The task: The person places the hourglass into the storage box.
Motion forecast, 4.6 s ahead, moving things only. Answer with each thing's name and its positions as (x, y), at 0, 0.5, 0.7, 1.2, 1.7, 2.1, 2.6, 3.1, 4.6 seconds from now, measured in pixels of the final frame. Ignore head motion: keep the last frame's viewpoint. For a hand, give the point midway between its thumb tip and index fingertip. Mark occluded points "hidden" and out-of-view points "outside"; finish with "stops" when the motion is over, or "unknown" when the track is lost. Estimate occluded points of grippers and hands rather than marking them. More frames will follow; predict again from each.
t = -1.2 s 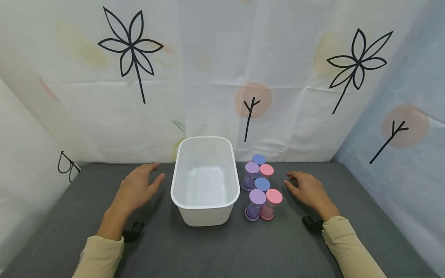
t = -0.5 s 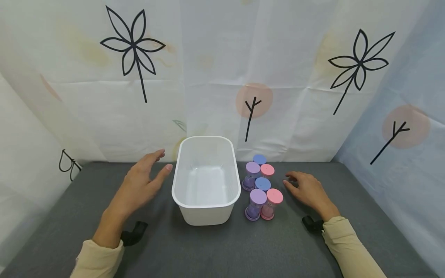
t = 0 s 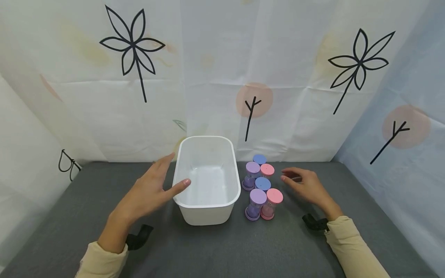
pink hourglass: (271, 204) (271, 204) (271, 204) (271, 204) (271, 204) (271, 204) (271, 204) (275, 201) (234, 136)
left hand: (179, 166) (187, 175) unknown
right hand: (282, 177) (280, 176) (280, 177) (275, 191) (273, 200) (272, 201) (272, 201) (278, 196) (235, 123)

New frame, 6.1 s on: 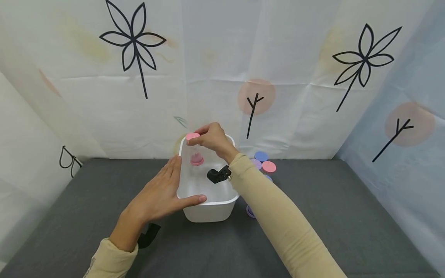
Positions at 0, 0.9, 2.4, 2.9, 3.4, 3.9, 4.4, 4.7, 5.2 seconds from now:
pink hourglass: (195, 150) (199, 156) (197, 159) stops
right hand: (188, 140) (191, 149) (193, 154) (193, 153) (196, 142) (201, 132) (228, 140) (244, 156) (265, 175)

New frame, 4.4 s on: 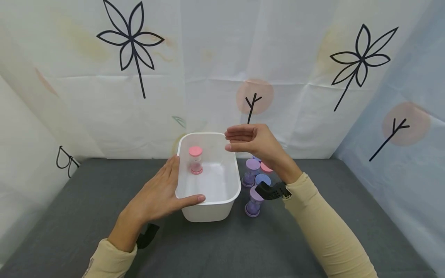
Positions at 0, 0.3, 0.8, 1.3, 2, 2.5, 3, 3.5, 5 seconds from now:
blue hourglass: (261, 188) (261, 188) (261, 188) (261, 188) (261, 188) (261, 188) (264, 189) (267, 189) (256, 153)
right hand: (226, 140) (243, 156) (263, 174) (269, 178) (264, 181) (261, 183) (265, 184) (269, 183) (259, 142)

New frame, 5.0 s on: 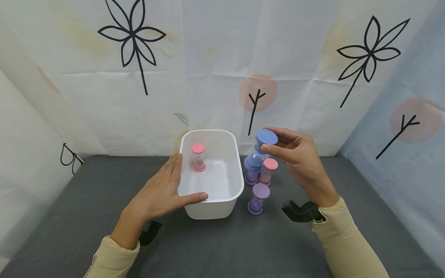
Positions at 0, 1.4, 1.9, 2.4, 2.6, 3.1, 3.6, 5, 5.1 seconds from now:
blue hourglass: (260, 151) (194, 149) (196, 161) (197, 169) stops
right hand: (263, 140) (186, 138) (186, 152) (190, 162) (191, 162) (192, 164) (192, 164) (199, 143) (202, 142)

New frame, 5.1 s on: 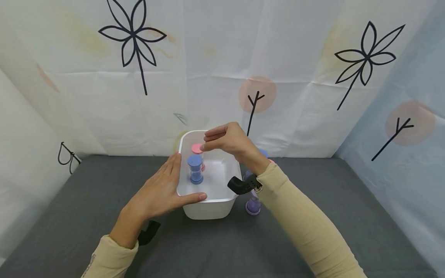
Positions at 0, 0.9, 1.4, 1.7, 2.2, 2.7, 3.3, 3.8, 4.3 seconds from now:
purple hourglass: (256, 200) (256, 200) (256, 200) (256, 200) (256, 200) (255, 198) (264, 185) (266, 175) (254, 169)
right hand: (201, 143) (245, 171) (255, 186) (255, 192) (255, 196) (256, 195) (265, 179) (267, 168) (252, 161)

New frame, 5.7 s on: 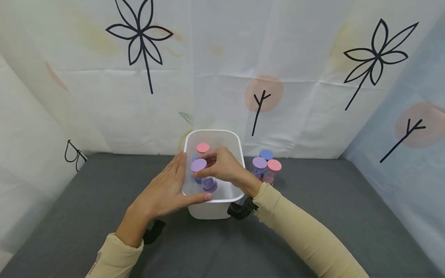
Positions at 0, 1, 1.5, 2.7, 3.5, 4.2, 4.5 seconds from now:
right hand: (193, 170) (193, 176) (194, 179) (199, 174) (230, 171) (267, 156) (279, 154)

